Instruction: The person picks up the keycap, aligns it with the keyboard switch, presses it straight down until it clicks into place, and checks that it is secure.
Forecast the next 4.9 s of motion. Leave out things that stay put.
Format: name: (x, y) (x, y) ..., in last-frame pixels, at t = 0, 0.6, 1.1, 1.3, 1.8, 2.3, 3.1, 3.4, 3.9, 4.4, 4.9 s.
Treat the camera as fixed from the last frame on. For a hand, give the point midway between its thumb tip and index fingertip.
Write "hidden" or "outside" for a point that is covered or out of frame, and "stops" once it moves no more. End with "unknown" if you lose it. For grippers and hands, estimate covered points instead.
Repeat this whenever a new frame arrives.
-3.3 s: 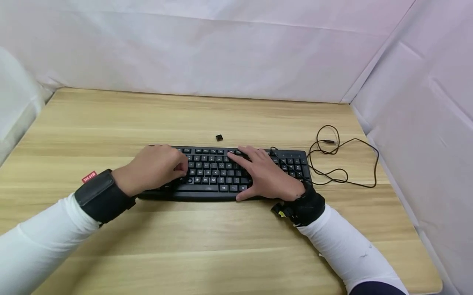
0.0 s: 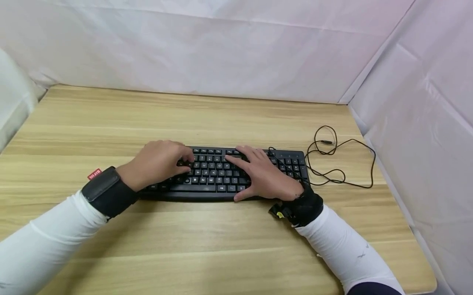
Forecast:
small black keycap: (184, 163) (181, 163) (179, 162) (183, 159) (184, 159) (179, 165) (184, 177) (184, 177) (186, 177) hidden hidden
left hand: (190, 169) (186, 165) (185, 164) (185, 162) (187, 163) (184, 167) (187, 182) (187, 183) (187, 181) (184, 181) (185, 188)

